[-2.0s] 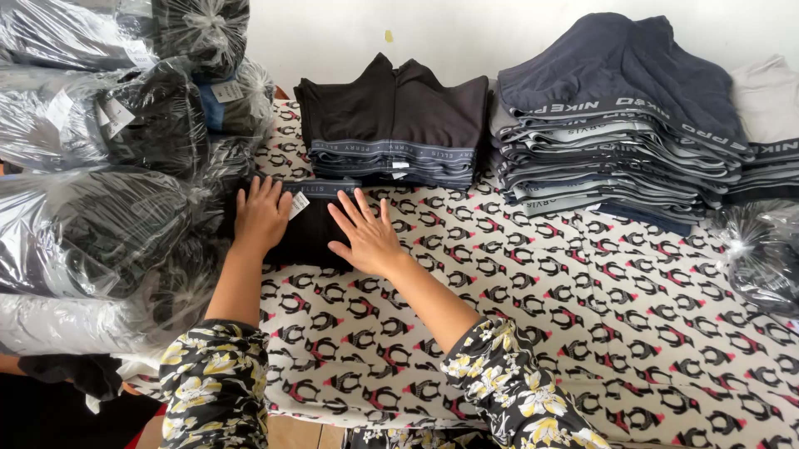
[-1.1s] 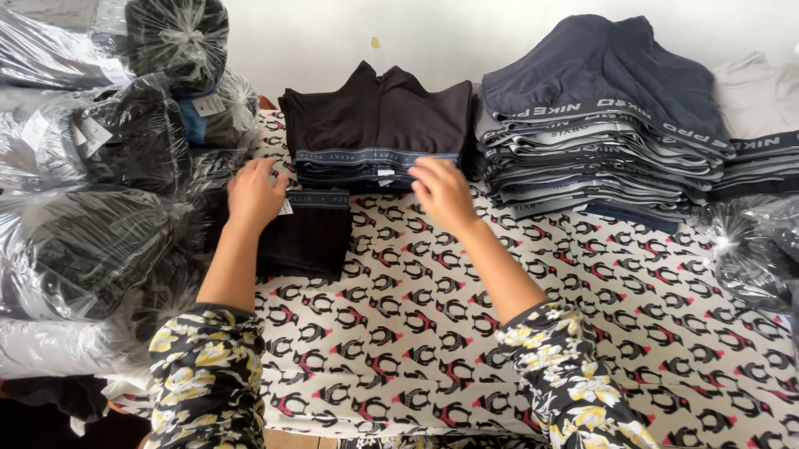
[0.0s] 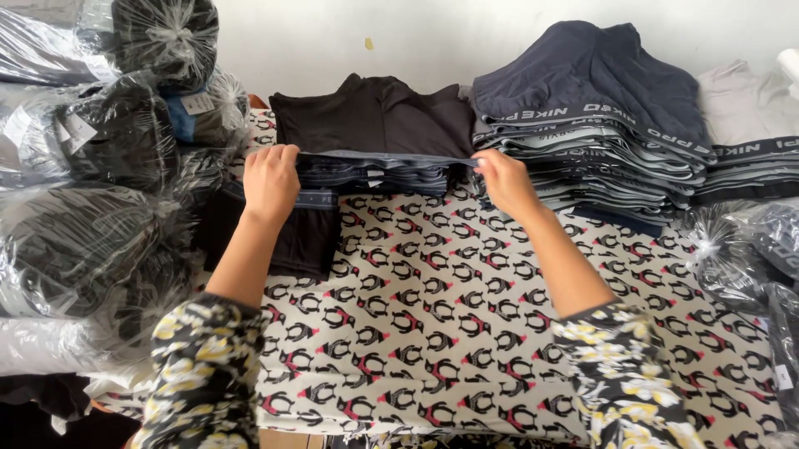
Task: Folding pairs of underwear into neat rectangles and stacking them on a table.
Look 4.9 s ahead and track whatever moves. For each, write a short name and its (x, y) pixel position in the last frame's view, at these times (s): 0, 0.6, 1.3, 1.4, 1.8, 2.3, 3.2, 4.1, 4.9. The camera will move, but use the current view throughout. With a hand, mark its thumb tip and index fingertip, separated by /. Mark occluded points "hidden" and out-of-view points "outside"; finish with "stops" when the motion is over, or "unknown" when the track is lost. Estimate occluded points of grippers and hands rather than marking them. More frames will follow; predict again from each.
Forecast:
black boxer briefs with blue-gray waistband: (377, 125) (439, 230) (452, 281) stops
left hand: (287, 159)/(294, 153) (354, 281)/(364, 282) (386, 261)/(375, 252) (383, 244)/(373, 233) (365, 238)/(364, 235) (442, 274)/(439, 256) (413, 254)/(394, 231) (424, 341)/(420, 285) (394, 313)/(402, 280)
right hand: (482, 160)/(472, 156) (557, 279)/(543, 276) (541, 246)/(540, 242) (534, 236)/(542, 228) (543, 238)/(554, 233) (475, 251)/(468, 242) (413, 317)/(426, 275) (465, 338)/(467, 294) (521, 293)/(534, 263)

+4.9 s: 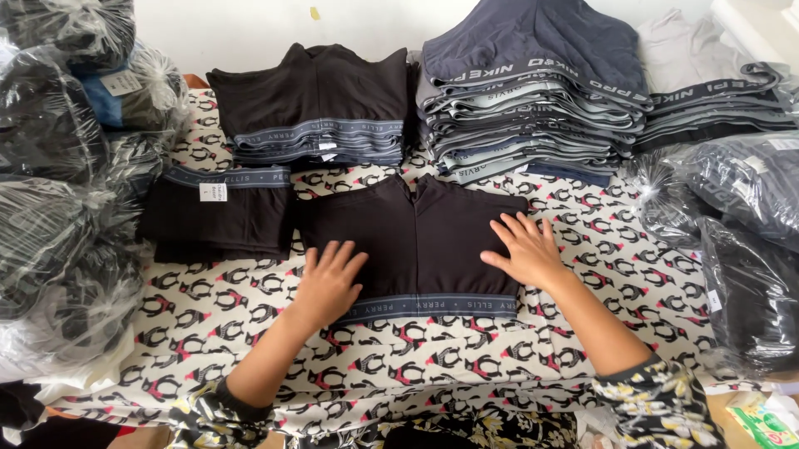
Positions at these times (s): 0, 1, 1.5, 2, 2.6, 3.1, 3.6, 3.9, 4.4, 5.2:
black boxer briefs with blue-gray waistband: (415, 248) (415, 248) (415, 248) (415, 249) (394, 248) stops
left hand: (360, 288)/(365, 255) (426, 311)/(418, 303) (462, 298)/(466, 294) (457, 298)/(473, 296) (453, 309)/(463, 303) (450, 311)/(476, 288) (455, 315)/(452, 309) (457, 313)/(443, 313) (447, 318)/(444, 306) (444, 310)/(443, 289)
right hand: (482, 255)/(494, 225) (428, 230)/(430, 200) (489, 209)/(479, 201) (503, 197)/(515, 194) (439, 181)/(441, 176) (440, 195)/(435, 181) (429, 196)/(431, 186) (425, 192)/(428, 183) (421, 205)/(423, 203) (411, 226)/(418, 202)

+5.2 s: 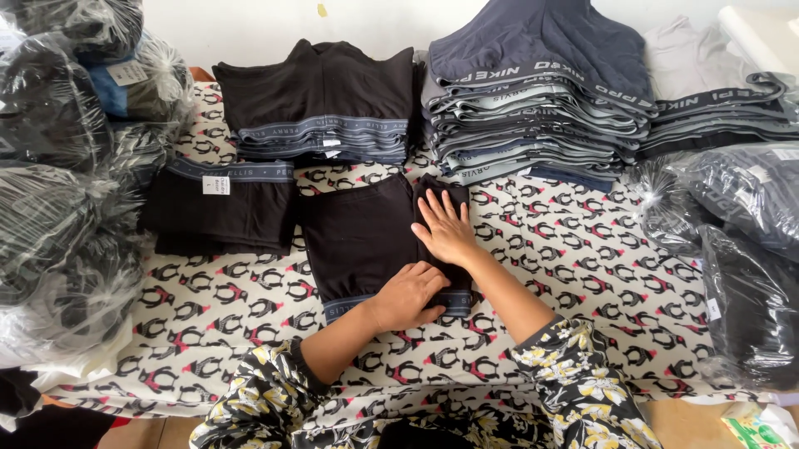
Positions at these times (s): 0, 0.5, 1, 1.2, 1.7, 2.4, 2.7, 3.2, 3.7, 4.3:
black boxer briefs with blue-gray waistband: (390, 249) (390, 247) (391, 247) (395, 247) (415, 246) stops
left hand: (443, 309)/(443, 289) (410, 272)/(409, 272) (318, 244)/(315, 229) (332, 227)/(335, 221) (406, 226)/(410, 214) (411, 218)/(416, 207) (418, 225)/(423, 214) (419, 233)/(427, 220) (429, 245)/(430, 225) (427, 273)/(420, 239)
right hand: (412, 225)/(420, 202) (404, 258)/(412, 233) (398, 264)/(410, 236) (398, 264)/(411, 236) (404, 267)/(409, 240) (396, 290)/(399, 278) (403, 297)/(409, 289) (404, 300)/(408, 293) (405, 302)/(405, 294) (446, 219)/(444, 212)

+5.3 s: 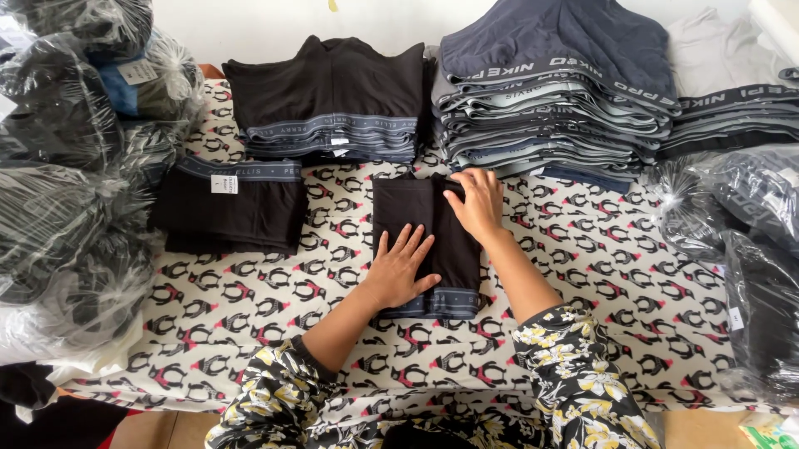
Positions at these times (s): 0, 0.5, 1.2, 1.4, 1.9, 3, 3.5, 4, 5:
left hand: (440, 278)/(431, 238) (440, 277)/(431, 240) (419, 282)/(428, 250) (426, 285)/(429, 250) (433, 291)/(428, 255) (425, 304)/(419, 258) (414, 319)/(417, 295) (412, 319)/(415, 297) (422, 306)/(417, 294)
right hand: (447, 194)/(454, 180) (422, 215)/(424, 195) (424, 272)/(421, 233) (428, 289)/(423, 238) (432, 301)/(428, 247) (419, 308)/(421, 251) (447, 312)/(438, 297) (445, 309)/(443, 304) (436, 301)/(442, 293)

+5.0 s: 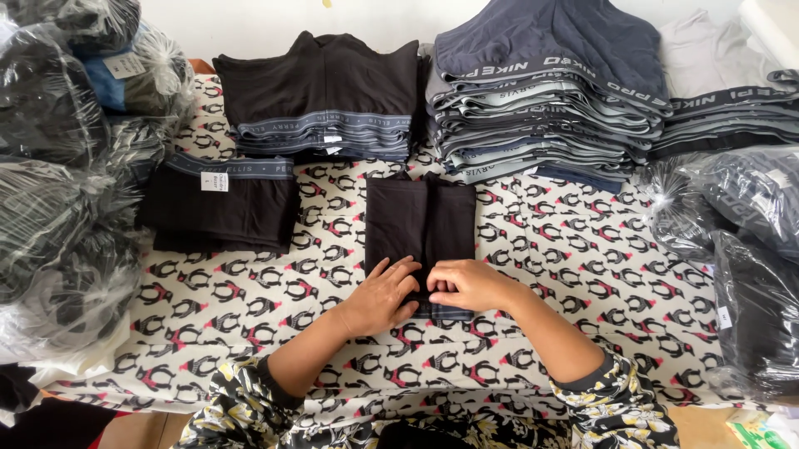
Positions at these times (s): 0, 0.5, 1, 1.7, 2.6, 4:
left hand: (416, 306)/(411, 293) (428, 312)/(438, 278) (429, 324)/(437, 278) (407, 320)/(421, 290) (385, 307)/(391, 297) (381, 211)/(373, 210)
right hand: (430, 301)/(436, 293) (419, 244)/(407, 224) (413, 220)/(407, 194) (444, 322)/(432, 279) (452, 324)/(450, 304) (456, 219)/(454, 204)

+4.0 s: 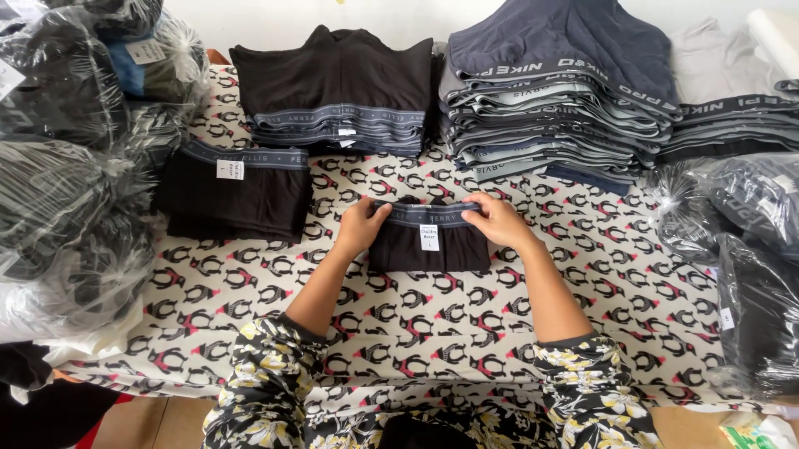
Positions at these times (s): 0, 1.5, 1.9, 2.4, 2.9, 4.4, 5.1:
left hand: (391, 206)/(381, 205) (387, 202)/(381, 204) (389, 203)/(381, 201) (390, 202)/(381, 201) (384, 222)/(372, 228) (395, 212)/(389, 208) (396, 205)/(389, 199)
right hand: (465, 216)/(463, 202) (458, 199)/(466, 202) (459, 204)/(468, 196) (469, 203)/(473, 198) (467, 216)/(485, 207) (455, 206)/(466, 208) (436, 229)/(431, 215)

